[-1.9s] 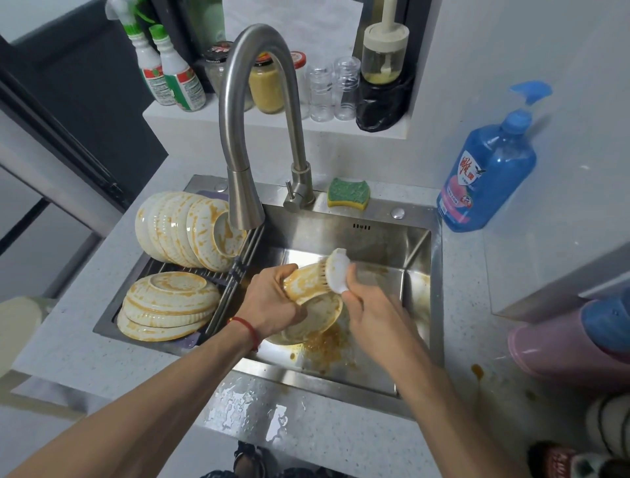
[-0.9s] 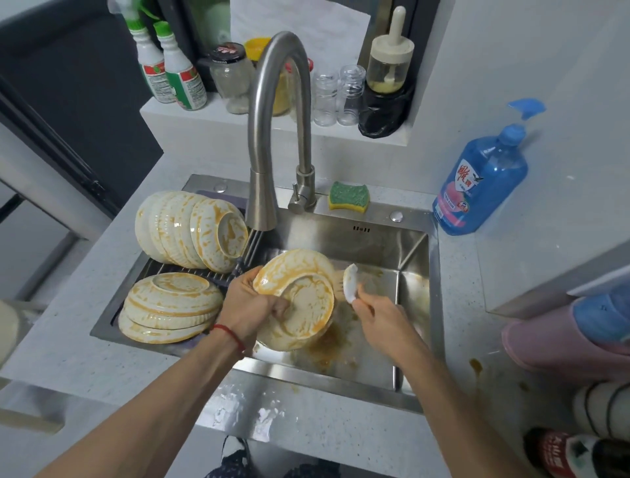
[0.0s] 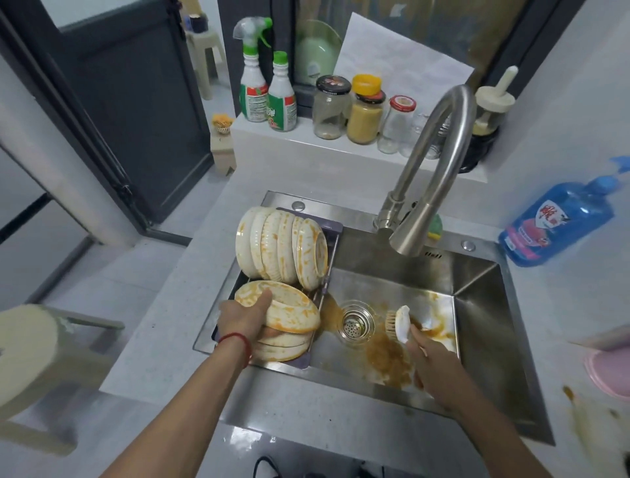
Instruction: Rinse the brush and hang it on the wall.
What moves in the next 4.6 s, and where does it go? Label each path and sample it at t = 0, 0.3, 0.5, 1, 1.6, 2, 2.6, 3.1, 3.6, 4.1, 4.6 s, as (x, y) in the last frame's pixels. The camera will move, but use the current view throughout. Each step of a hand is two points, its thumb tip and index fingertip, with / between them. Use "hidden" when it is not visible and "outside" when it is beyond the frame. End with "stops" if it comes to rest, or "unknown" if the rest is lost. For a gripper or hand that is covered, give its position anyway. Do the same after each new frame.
white dish brush: (403, 326) (413, 315) (425, 299) (421, 308) (394, 345) (384, 304) (381, 298) (381, 289) (386, 293) (398, 279) (385, 302)
steel faucet lever: (382, 223) (382, 223) (382, 223) (391, 207) (385, 222) stops
left hand: (270, 285)/(247, 303) (316, 279)/(305, 274) (379, 242)/(379, 244) (387, 206)/(384, 209) (382, 292)/(390, 305) (374, 279)/(392, 285) (371, 277)/(393, 284) (364, 275)/(388, 282) (354, 276)/(385, 281) (362, 256)/(381, 258) (371, 288)/(389, 291)
right hand: (407, 338)/(397, 317) (420, 326)/(408, 321) (431, 311)/(421, 303) (424, 319)/(410, 314) (386, 312)/(374, 315) (391, 306)/(377, 298) (391, 308)/(381, 289) (391, 301)/(390, 318) (401, 301)/(404, 320) (408, 293)/(407, 309) (392, 305)/(393, 324)

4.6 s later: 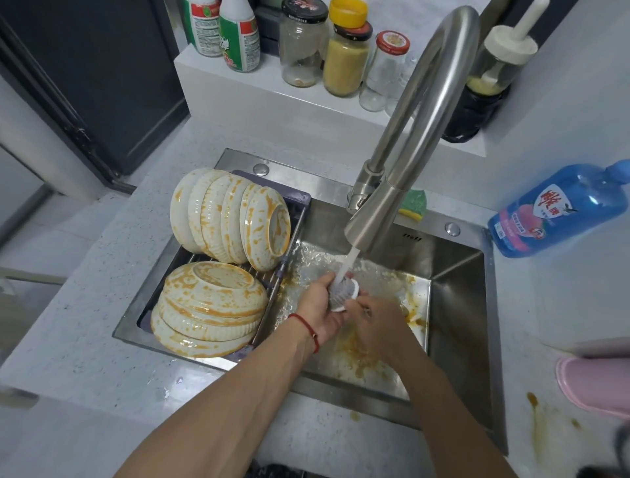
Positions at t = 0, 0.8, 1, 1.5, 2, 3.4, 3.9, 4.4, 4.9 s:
white dish brush: (344, 294) (341, 280) (400, 322) (343, 294) (381, 338) (426, 354) outside hidden hidden
left hand: (331, 275)/(350, 281) (316, 254)/(348, 266) (329, 263)/(354, 270) (333, 269)/(352, 276) (360, 298)/(370, 307) (382, 333)/(387, 337) (590, 306)/(569, 294) unknown
right hand: (350, 299)/(347, 322) (326, 266)/(319, 278) (333, 259)/(336, 271) (333, 276)/(334, 274) (383, 308)/(378, 325) (433, 373)/(441, 376) outside unknown

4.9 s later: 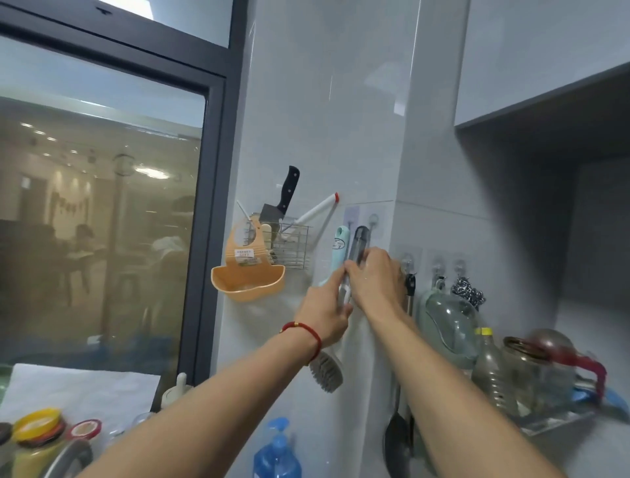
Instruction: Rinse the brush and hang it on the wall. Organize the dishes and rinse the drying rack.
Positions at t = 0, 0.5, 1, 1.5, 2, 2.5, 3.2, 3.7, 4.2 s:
left hand: (350, 300)/(349, 258) (183, 444)/(203, 421) outside unknown
right hand: (351, 259)/(359, 265) (234, 411)/(246, 427) outside outside outside outside outside outside outside

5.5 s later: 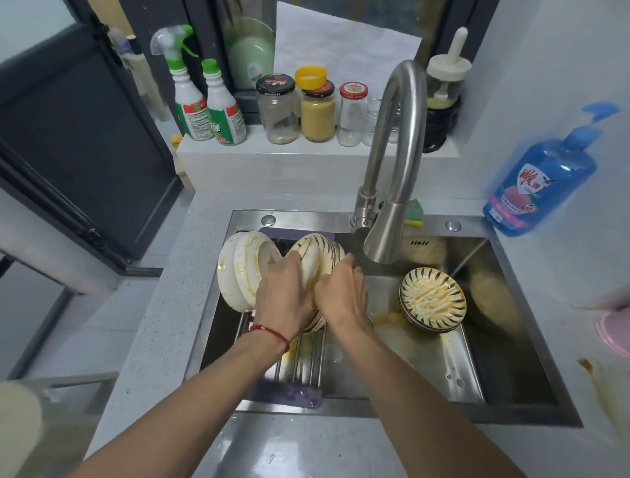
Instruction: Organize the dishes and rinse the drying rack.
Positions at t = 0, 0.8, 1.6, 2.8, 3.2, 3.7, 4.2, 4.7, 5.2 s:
stack of stained white dishes: (317, 271) (428, 307) (441, 291) stops
pair of blue-striped white dishes: (245, 270) (245, 270) (245, 270) (245, 270) (234, 272) (247, 270) (340, 310) (431, 364) (445, 365)
metal drying rack with purple ends: (290, 345) (290, 345) (290, 345) (265, 316) stops
left hand: (308, 282)/(297, 274) (413, 312)/(397, 305) (410, 288)/(410, 274) (263, 371)/(256, 374) (244, 337)/(242, 335) (219, 292)/(223, 296) (316, 311)/(319, 310) (415, 351)/(420, 343) (408, 342)/(413, 328)
right hand: (332, 278)/(350, 259) (459, 324)/(455, 301) (460, 300)/(470, 305) (279, 249)/(285, 238) (225, 244)/(248, 241) (256, 261)/(276, 226) (385, 315)/(367, 289) (473, 354)/(470, 335) (419, 264)/(404, 247)

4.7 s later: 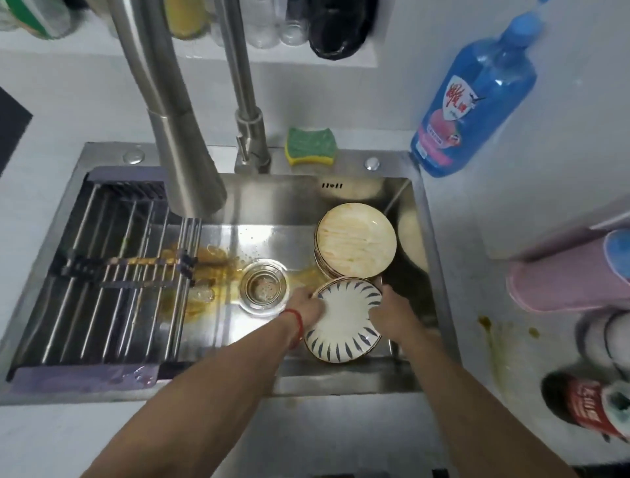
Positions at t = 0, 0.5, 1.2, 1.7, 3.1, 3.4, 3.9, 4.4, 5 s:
pair of blue-striped white dishes: (344, 319) (281, 365) stops
metal drying rack with purple ends: (123, 274) (123, 274) (123, 274) (123, 274) (106, 286) (103, 294) (94, 290) (88, 286) (85, 289)
steel pull-out faucet head: (187, 166) (187, 166) (187, 166) (187, 166) (71, 161) (64, 229) (66, 190) (102, 188) (115, 173)
left hand: (316, 311)/(327, 300) (303, 304)/(313, 287) (218, 242)/(218, 251) (220, 234)/(226, 237) (99, 370)/(97, 362) (99, 372)/(100, 357) (103, 371)/(99, 358) (103, 368)/(107, 350) (108, 364)/(109, 347)
right hand: (375, 312)/(380, 290) (305, 213)/(290, 192) (225, 247)/(217, 250) (218, 237)/(227, 247) (64, 155)/(86, 148) (60, 222)/(68, 213) (61, 189)/(82, 176) (97, 189)/(116, 176) (104, 175)/(125, 165)

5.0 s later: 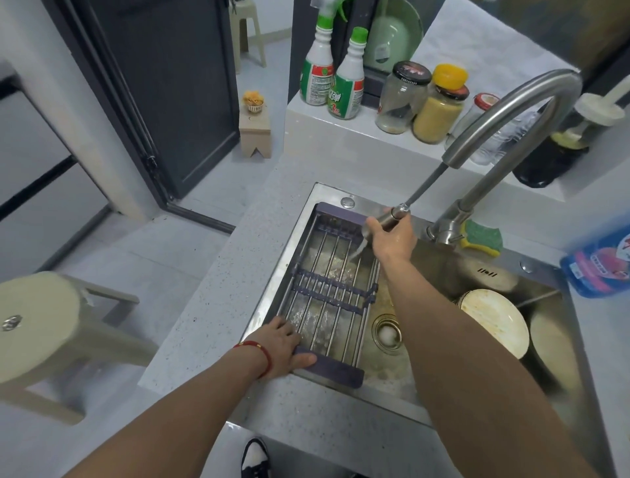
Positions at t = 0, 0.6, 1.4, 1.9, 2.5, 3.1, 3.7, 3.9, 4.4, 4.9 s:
steel pull-out faucet head: (386, 221) (355, 190) (402, 242) (368, 250) (348, 229) (436, 275) (490, 255) (484, 253) (483, 232) (438, 236)
left hand: (314, 354)/(293, 339) (312, 354)/(299, 332) (315, 352)/(295, 340) (315, 352)/(285, 337) (288, 328)/(290, 324) (344, 313)/(354, 316) (457, 267)/(472, 264) (474, 264)/(489, 261) (560, 223)/(547, 234) (430, 343)/(413, 318)
right hand: (368, 217)/(382, 215) (339, 186)/(357, 180) (376, 257)/(393, 243) (347, 265)/(363, 253) (335, 237)/(356, 229) (427, 292)/(442, 274) (494, 263)/(505, 245) (494, 253)/(499, 245) (508, 245)/(510, 235) (496, 378)/(487, 355)

